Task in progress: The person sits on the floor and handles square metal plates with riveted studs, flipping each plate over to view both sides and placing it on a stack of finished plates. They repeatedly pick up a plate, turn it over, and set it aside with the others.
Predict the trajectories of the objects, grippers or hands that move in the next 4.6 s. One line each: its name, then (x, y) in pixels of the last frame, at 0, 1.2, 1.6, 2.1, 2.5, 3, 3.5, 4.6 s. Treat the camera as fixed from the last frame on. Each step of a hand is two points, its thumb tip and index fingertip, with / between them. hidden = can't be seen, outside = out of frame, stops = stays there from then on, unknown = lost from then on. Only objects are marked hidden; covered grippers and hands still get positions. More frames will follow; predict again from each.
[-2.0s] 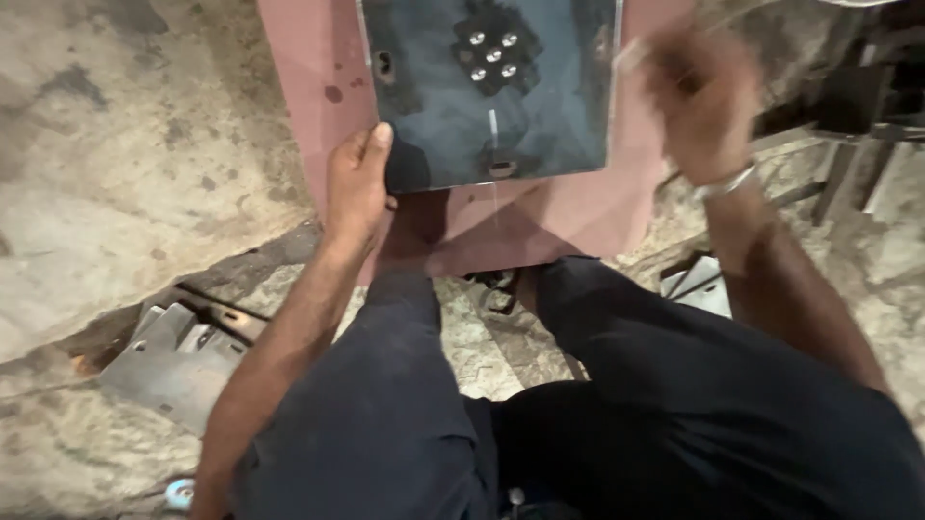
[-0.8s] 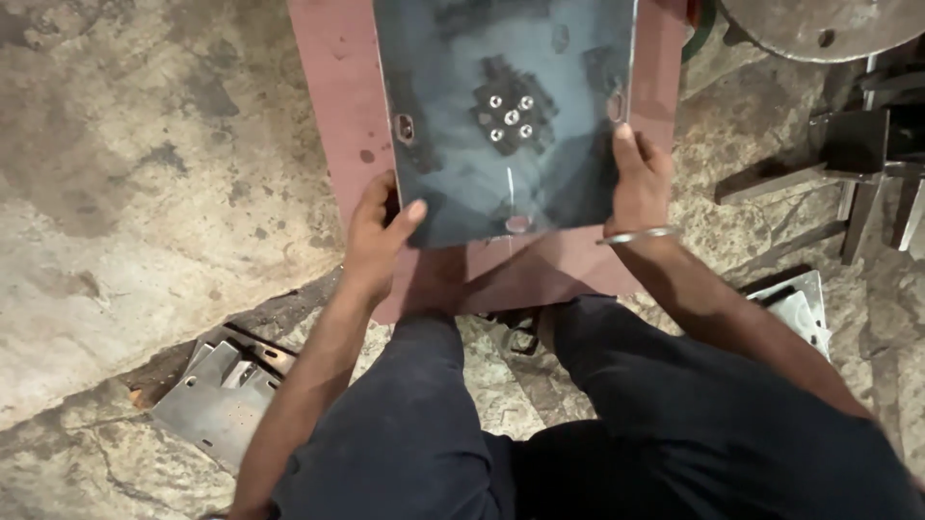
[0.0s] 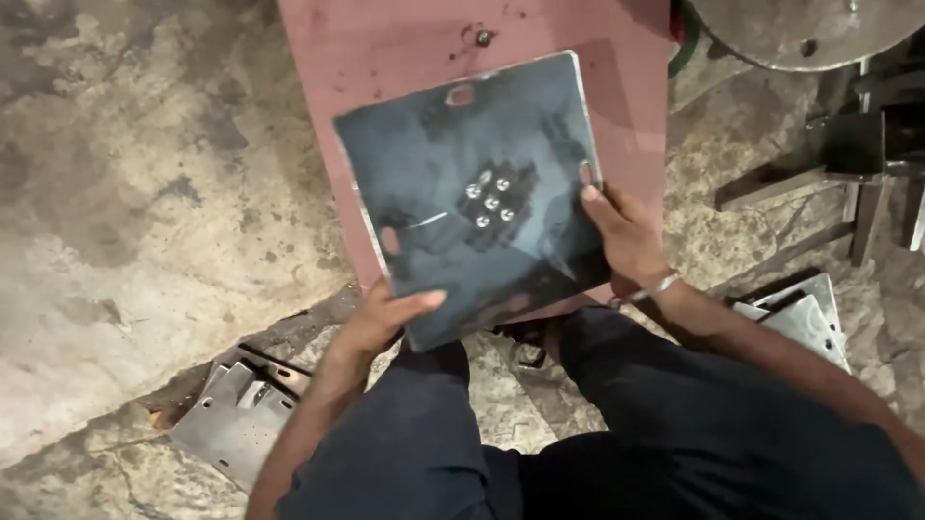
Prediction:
square steel plate with chalk mark and dark stain: (491, 204) (499, 155) (501, 136) (485, 142) (494, 136) (460, 98) (504, 190) (511, 138)
left hand: (436, 298)/(438, 258) (431, 223)/(434, 209) (432, 209)/(430, 198) (431, 211)/(399, 217) (427, 212)/(415, 218) (450, 256)/(449, 208) (443, 253)/(446, 218) (446, 219)/(445, 192)
right hand: (588, 192)/(572, 186) (589, 162)/(593, 179) (585, 157)/(600, 146) (570, 161)/(595, 149) (591, 136)/(585, 148) (592, 190)/(571, 183) (596, 183)/(581, 177) (604, 150)/(600, 170)

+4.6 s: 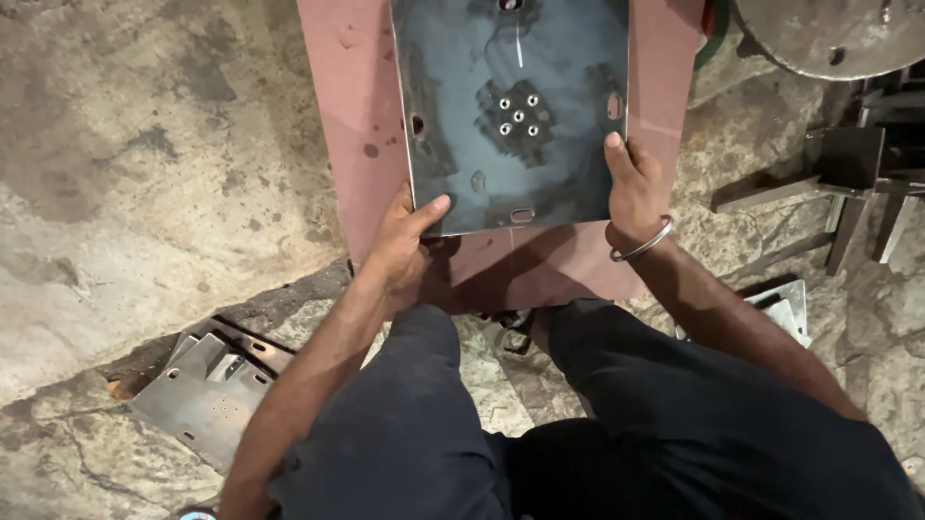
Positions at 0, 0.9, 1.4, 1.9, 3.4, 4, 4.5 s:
square steel plate with chalk mark and dark stain: (519, 116) (502, 111) (500, 112) (499, 115) (568, 65) (497, 170) (528, 109)
left hand: (445, 198)/(444, 169) (436, 185)/(420, 186) (439, 184)/(397, 186) (443, 189)/(396, 193) (480, 267)/(497, 196) (431, 254)/(438, 210) (449, 197)/(452, 170)
right hand: (613, 137)/(606, 158) (581, 154)/(616, 128) (575, 157)/(613, 131) (573, 157)/(609, 135) (689, 131)/(668, 104) (614, 161)/(594, 169) (637, 132)/(618, 152)

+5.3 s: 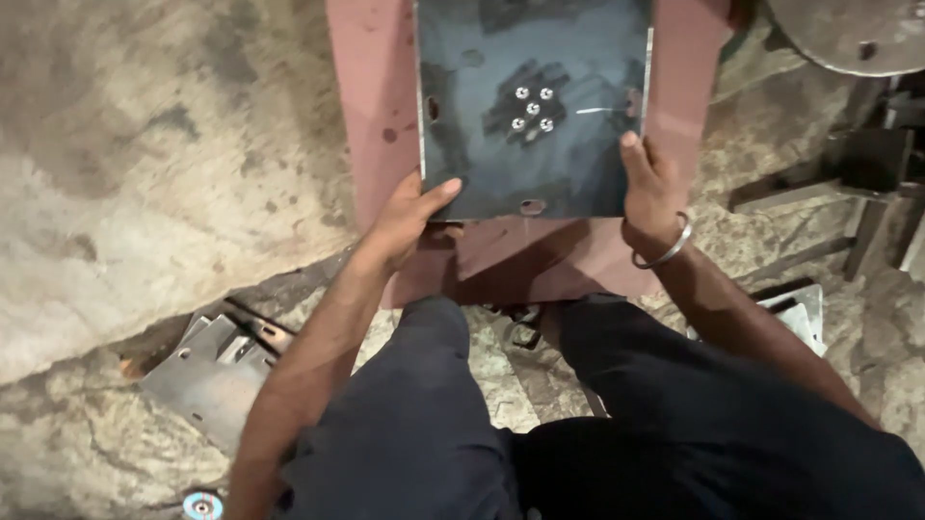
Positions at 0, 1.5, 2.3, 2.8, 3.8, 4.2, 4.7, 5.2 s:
square steel plate with chalk mark and dark stain: (532, 108) (541, 116) (525, 46) (533, 154) (528, 109) (520, 109) (520, 104) (513, 103)
left hand: (451, 182)/(456, 170) (455, 203)/(438, 210) (544, 247)/(544, 223) (458, 213)/(463, 194) (450, 182)/(455, 171) (448, 180)/(453, 176) (456, 180)/(422, 181) (437, 181)/(415, 194)
right hand: (630, 138)/(620, 160) (646, 136)/(624, 148) (734, 113)/(668, 80) (627, 178)/(616, 184) (621, 136)/(603, 150) (608, 146)/(613, 157) (604, 151)/(622, 144) (617, 126)/(610, 152)

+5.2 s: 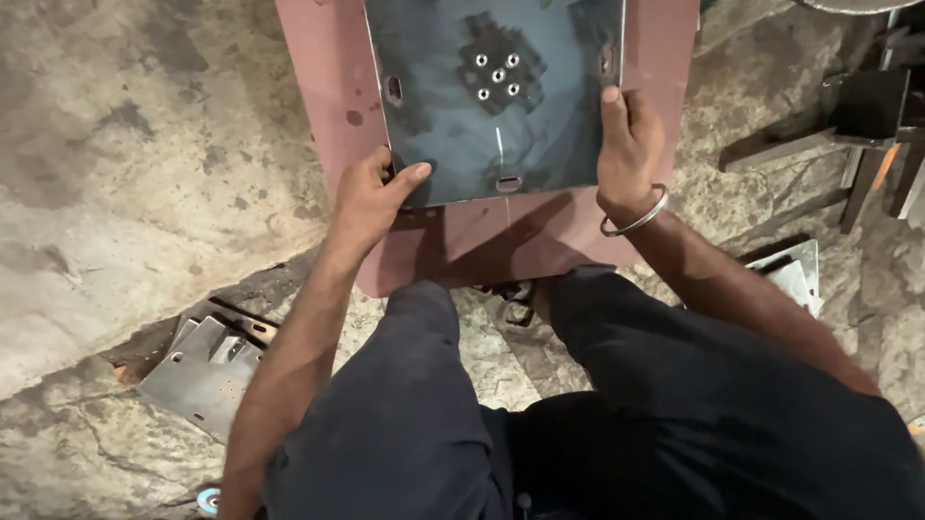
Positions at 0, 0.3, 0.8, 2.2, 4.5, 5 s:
square steel plate with chalk mark and dark stain: (499, 75) (529, 37) hidden hidden hidden hidden
left hand: (425, 167)/(404, 182) (414, 168)/(418, 140) outside (378, 234)/(387, 237) (252, 309)/(249, 301) (377, 269)/(376, 253)
right hand: (614, 91)/(608, 120) (649, 72)/(653, 112) outside (828, 51)/(827, 51) unknown

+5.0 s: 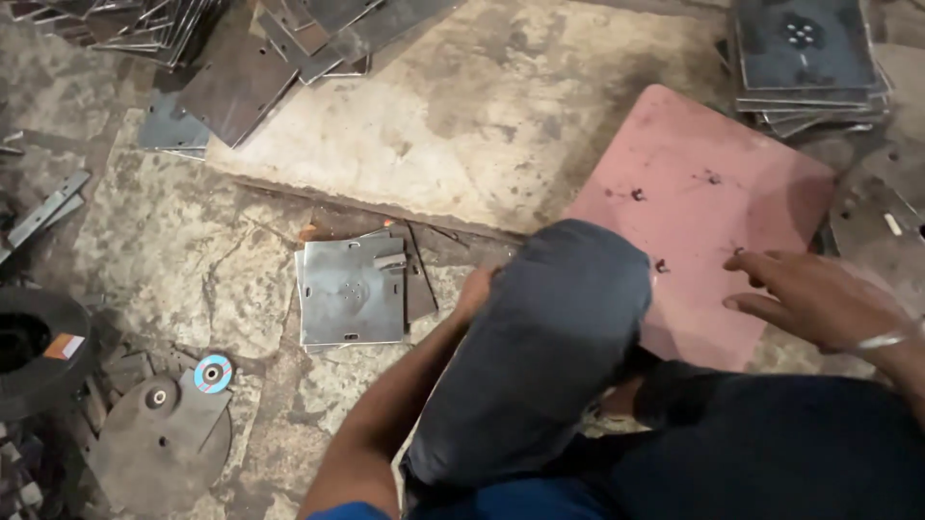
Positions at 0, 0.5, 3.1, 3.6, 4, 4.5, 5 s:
square dark steel plate with five studs: hidden hidden hidden hidden (370, 103) (514, 143) (465, 139)
left hand: (502, 278)/(499, 275) (495, 312)/(506, 285) unknown
right hand: (733, 303)/(739, 266) (748, 311)/(757, 279) unknown

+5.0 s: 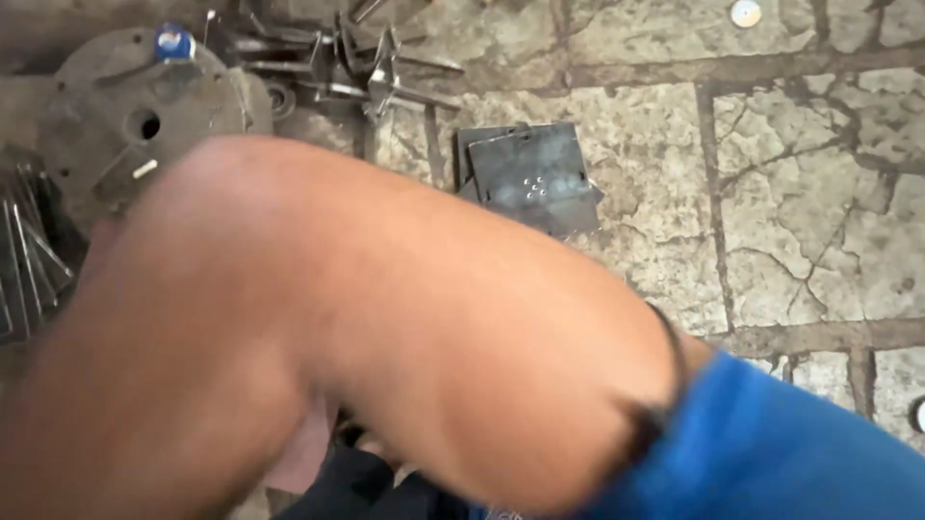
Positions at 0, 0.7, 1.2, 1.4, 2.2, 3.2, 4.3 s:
square dark steel plate with five studs: (180, 507) outside outside outside (33, 469) (216, 298) (209, 297)
left hand: (346, 294)/(323, 291) outside outside outside outside (213, 375)/(220, 382) (204, 371)/(208, 375)
right hand: (394, 272)/(381, 246) (201, 329)/(159, 307) (190, 317)/(158, 284) (150, 324)/(117, 288) (181, 323)/(184, 301) (246, 242)/(263, 247) (254, 240)/(258, 233)

